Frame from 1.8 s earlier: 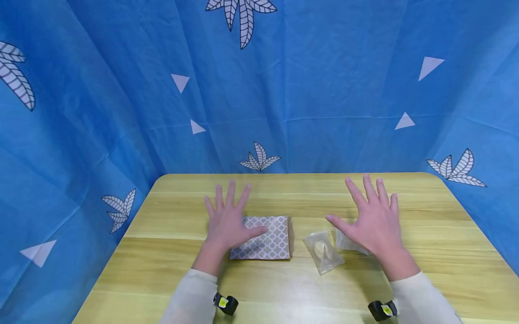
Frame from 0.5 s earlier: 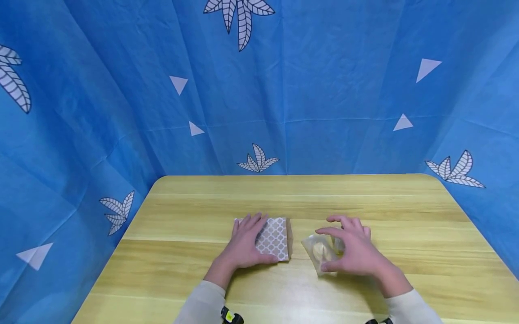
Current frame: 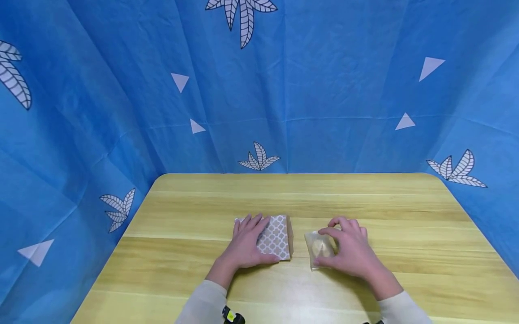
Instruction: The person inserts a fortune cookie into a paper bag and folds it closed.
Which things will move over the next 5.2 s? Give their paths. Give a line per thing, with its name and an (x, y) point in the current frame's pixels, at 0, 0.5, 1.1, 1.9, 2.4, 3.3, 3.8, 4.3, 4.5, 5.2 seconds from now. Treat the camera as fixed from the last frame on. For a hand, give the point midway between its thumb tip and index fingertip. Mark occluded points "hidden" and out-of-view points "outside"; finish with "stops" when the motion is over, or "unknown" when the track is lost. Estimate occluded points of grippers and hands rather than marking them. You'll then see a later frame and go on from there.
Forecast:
wrapped fortune cookie: (321, 248) (320, 248) (320, 246) (320, 242) (318, 244) (308, 251) stops
right hand: (317, 246) (321, 246) (321, 247) (324, 245) (322, 247) (304, 233) (290, 234) (289, 237) stops

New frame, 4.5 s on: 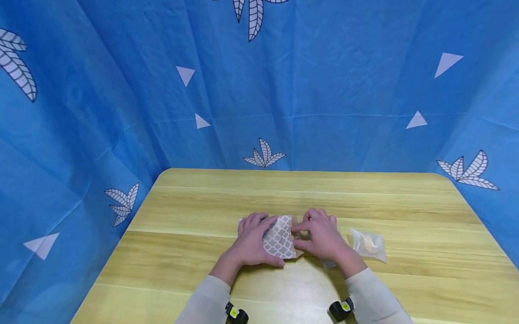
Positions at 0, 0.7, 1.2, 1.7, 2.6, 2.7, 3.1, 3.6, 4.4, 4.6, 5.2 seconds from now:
wrapped fortune cookie: (328, 264) (328, 264) (328, 264) (328, 264) (328, 264) (328, 264) (328, 264) (323, 249) (326, 248) (326, 247) (329, 238)
right hand: (292, 236) (290, 237) (290, 238) (297, 245) (296, 232) (298, 231) (300, 230) (319, 240) (324, 248) (325, 249) (323, 240)

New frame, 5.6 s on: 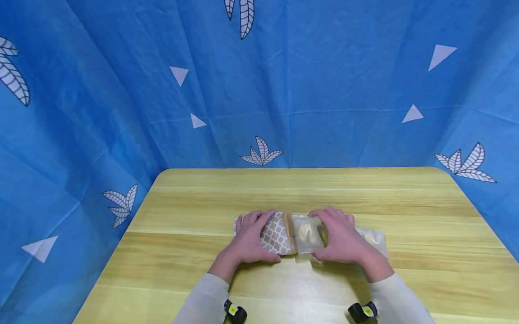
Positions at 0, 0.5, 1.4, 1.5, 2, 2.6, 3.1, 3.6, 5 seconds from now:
wrapped fortune cookie: (307, 233) (303, 233) (298, 232) (296, 232) (293, 235) (292, 234) (291, 232) stops
right hand: (311, 233) (306, 232) (300, 232) (298, 232) (292, 236) (299, 228) (297, 231) (293, 233) (292, 232)

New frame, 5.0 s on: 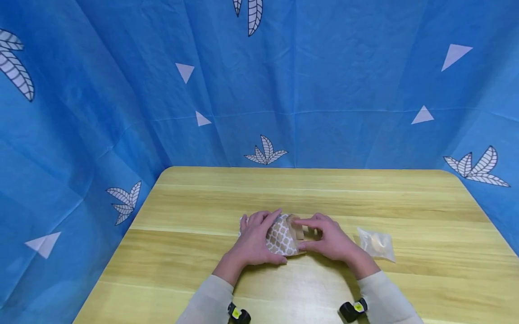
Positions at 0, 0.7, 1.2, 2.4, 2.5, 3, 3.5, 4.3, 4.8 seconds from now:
wrapped fortune cookie: (377, 244) (377, 244) (377, 244) (377, 244) (377, 244) (379, 244) (373, 251) stops
right hand: (297, 233) (295, 233) (291, 233) (350, 226) (356, 228) (377, 242) (386, 258) (379, 250) (376, 250)

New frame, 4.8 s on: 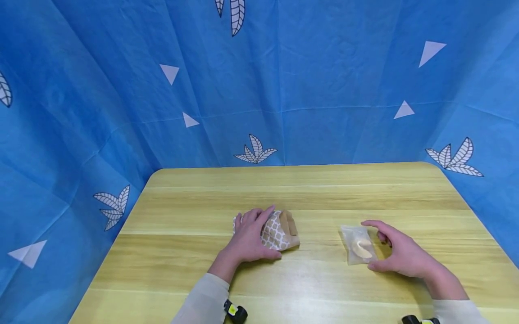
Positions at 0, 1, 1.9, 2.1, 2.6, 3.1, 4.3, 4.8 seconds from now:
wrapped fortune cookie: (359, 245) (333, 236) (307, 229) (304, 229) (297, 230) (297, 230) (292, 230) (290, 229)
right hand: (364, 242) (338, 235) (314, 228) (311, 227) (302, 227) (299, 226) stops

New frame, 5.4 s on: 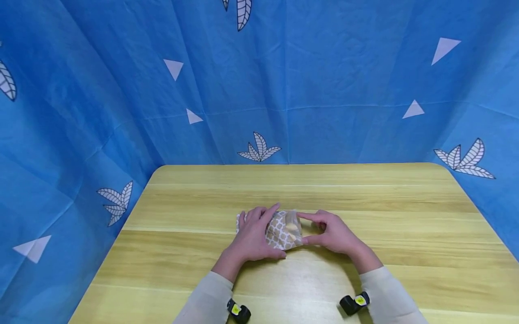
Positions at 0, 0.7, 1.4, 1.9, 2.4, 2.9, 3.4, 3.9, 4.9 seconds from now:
gray patterned paper bag: (273, 231) (274, 231) (276, 230) (276, 231) (274, 238) (277, 249) (280, 246) (291, 230) (294, 232)
left hand: (284, 228) (286, 226) (287, 225) (288, 226) (280, 221) (271, 221) (271, 217) (278, 214) (287, 212)
right hand: (300, 227) (297, 226) (292, 227) (292, 224) (309, 219) (304, 230) (302, 226) stops

